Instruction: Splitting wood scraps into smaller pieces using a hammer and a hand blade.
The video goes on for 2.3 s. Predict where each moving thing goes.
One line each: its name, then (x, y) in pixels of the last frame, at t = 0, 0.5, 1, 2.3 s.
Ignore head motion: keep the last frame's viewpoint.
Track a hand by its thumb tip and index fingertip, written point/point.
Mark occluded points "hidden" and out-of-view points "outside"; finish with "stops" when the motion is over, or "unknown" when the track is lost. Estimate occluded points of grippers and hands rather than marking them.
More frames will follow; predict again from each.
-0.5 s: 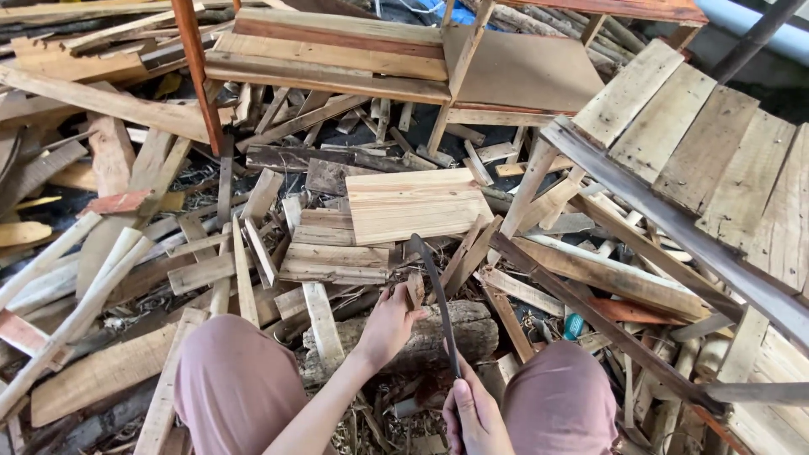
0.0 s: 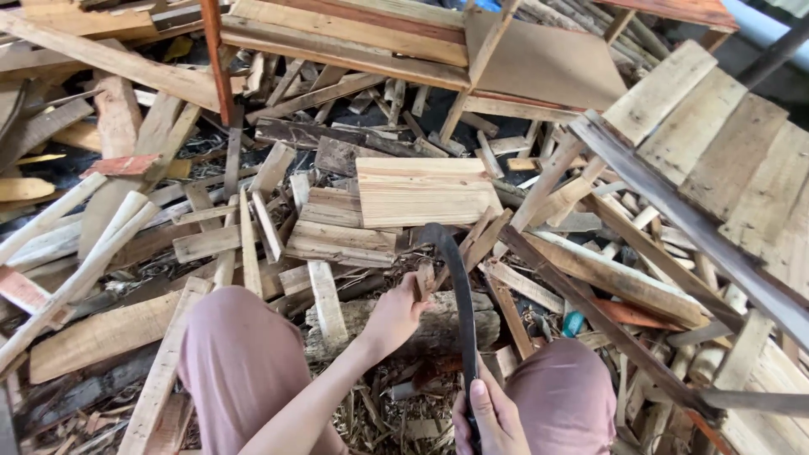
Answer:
curved dark machete: (464, 301) (452, 314) (450, 315) (450, 289)
right hand: (475, 385)/(470, 342) (463, 390)/(457, 350) (461, 387)/(456, 349) (453, 366)/(451, 350)

